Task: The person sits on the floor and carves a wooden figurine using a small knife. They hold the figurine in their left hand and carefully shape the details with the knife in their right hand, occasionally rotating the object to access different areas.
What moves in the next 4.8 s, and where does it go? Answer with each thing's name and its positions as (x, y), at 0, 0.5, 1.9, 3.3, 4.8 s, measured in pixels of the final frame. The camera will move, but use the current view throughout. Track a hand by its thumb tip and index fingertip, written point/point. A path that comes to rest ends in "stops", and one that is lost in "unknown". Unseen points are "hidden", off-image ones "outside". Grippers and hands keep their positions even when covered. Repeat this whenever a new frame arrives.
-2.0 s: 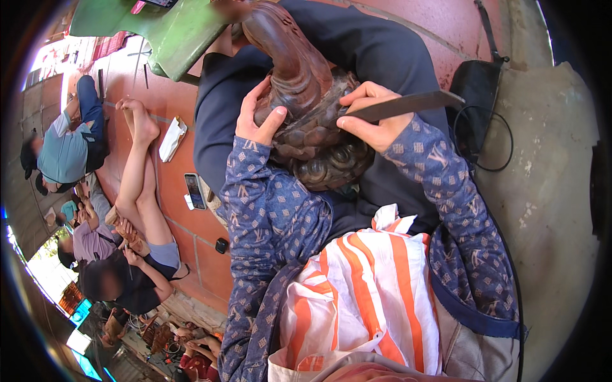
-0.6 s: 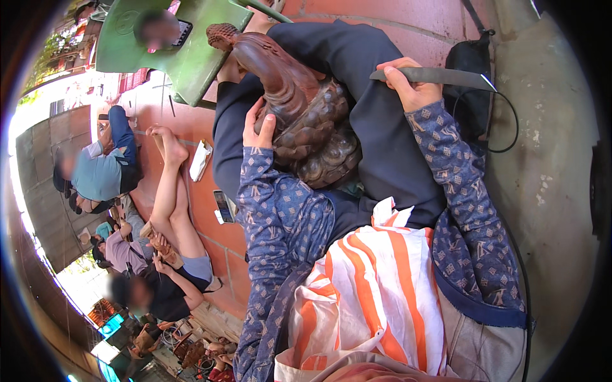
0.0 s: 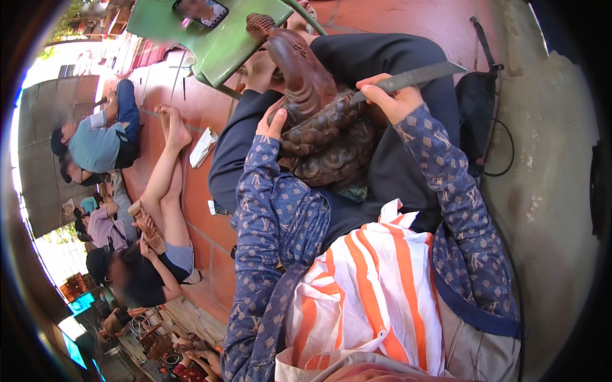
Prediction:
dark wooden Buddha figurine: (314, 101) (315, 106) (331, 122) (322, 103) (319, 91)
flat metal carving knife: (408, 79) (368, 67) (400, 99) (400, 71) (396, 109)
left hand: (283, 106)/(283, 101) (288, 120)/(287, 107) (284, 138)/(291, 136) (283, 108)/(289, 98) (299, 103)/(304, 99)
right hand: (365, 85)/(361, 88) (337, 66)/(331, 70) (369, 87)/(366, 96) (364, 67)/(360, 74) (348, 124)/(357, 121)

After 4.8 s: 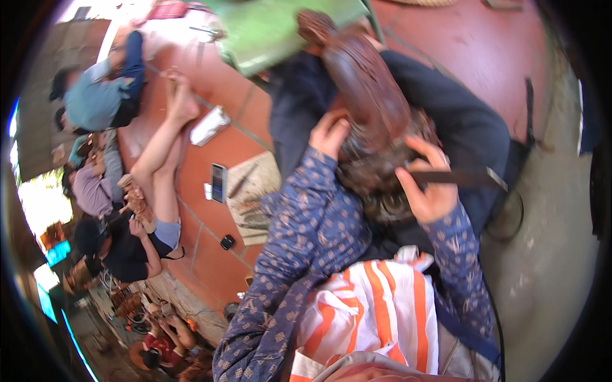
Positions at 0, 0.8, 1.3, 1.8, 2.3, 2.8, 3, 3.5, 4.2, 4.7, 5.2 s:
dark wooden Buddha figurine: (376, 119) (377, 114) (382, 110) (384, 107) (387, 103) (380, 104) (379, 105) (378, 108) (379, 107) (377, 117) (376, 117)
flat metal carving knife: (451, 178) (441, 170) (449, 159) (456, 149) (449, 152) (445, 152) (445, 153) (449, 148) (447, 155) (447, 153) (440, 156)
left hand: (344, 119)/(348, 113) (361, 105)/(357, 106) (378, 106)/(371, 110) (375, 103)/(369, 108) (373, 102)/(369, 105) (374, 102)/(367, 106) (372, 104)/(366, 107) (372, 103)/(366, 107) (370, 105)/(365, 111) (361, 111)/(359, 111) (363, 113)/(364, 106)
right hand: (403, 174)/(411, 173) (403, 173)/(409, 174) (412, 162)/(416, 166) (415, 156)/(420, 161) (409, 159)/(414, 159) (410, 158)/(412, 148) (408, 163)/(411, 155) (408, 161)/(412, 161) (404, 165)/(408, 152) (399, 168)/(407, 166) (398, 167)/(407, 165)

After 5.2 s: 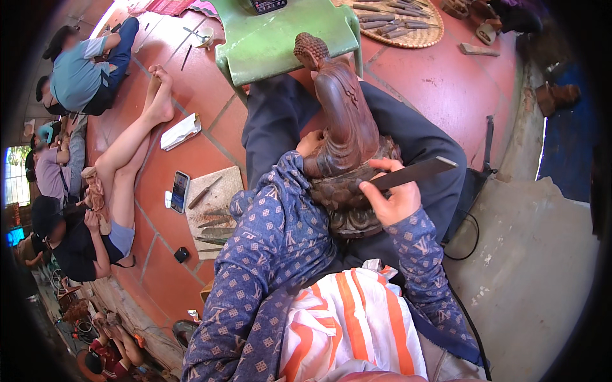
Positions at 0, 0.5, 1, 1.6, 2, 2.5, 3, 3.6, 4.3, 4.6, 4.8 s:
dark wooden Buddha figurine: (346, 141) (347, 141) (350, 145) (353, 143) (351, 143) (351, 144) (352, 143) (350, 146) (331, 150) stops
flat metal carving knife: (406, 176) (406, 179) (420, 175) (419, 171) (417, 167) (421, 168) (413, 170) (474, 179) (468, 180) stops
left hand: (332, 139)/(334, 133) (336, 145)/(338, 131) (339, 146)/(341, 129) (332, 140)/(335, 127) (334, 143)/(335, 123) (332, 136)/(332, 129) (332, 133)/(332, 133) (336, 138)/(338, 132) (313, 134)/(328, 134) (311, 137)/(327, 137) (310, 138)/(327, 138)
right hand: (367, 185)/(375, 183) (366, 186)/(373, 183) (370, 185)/(377, 183) (371, 183)/(376, 179) (369, 183)/(374, 176) (371, 179)/(376, 176) (368, 180)/(375, 178) (452, 160)/(449, 153) (437, 161)/(438, 155) stops

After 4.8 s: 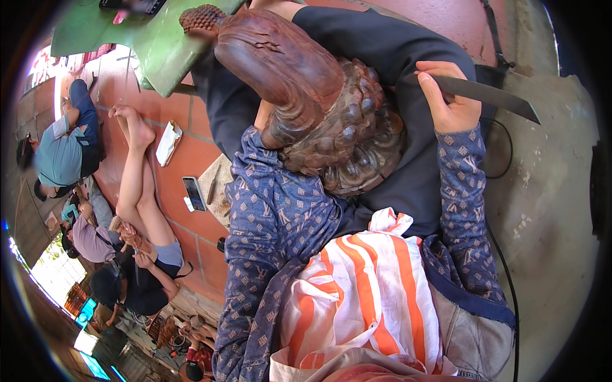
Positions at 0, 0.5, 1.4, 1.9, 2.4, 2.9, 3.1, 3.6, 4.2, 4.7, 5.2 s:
flat metal carving knife: (474, 91) (471, 89) (468, 87) (473, 88) (470, 74) (381, 170) (363, 181) (359, 181) (358, 179) (365, 177) (366, 180)
left hand: (278, 95)/(295, 86) (280, 92)/(297, 85) (281, 89)/(299, 82) (279, 95)/(295, 88) (286, 89)/(287, 76) (328, 175)/(255, 122) (349, 174)/(270, 119) unknown
right hand: (423, 75)/(421, 70) (425, 71)/(420, 70) (422, 72)/(418, 71) (429, 68)/(419, 75) (447, 71)/(432, 81) (394, 192)/(389, 173) (378, 201)/(383, 200) (373, 200)/(381, 201) (371, 198)/(379, 199) (374, 196)/(382, 199) (375, 199)/(383, 202)

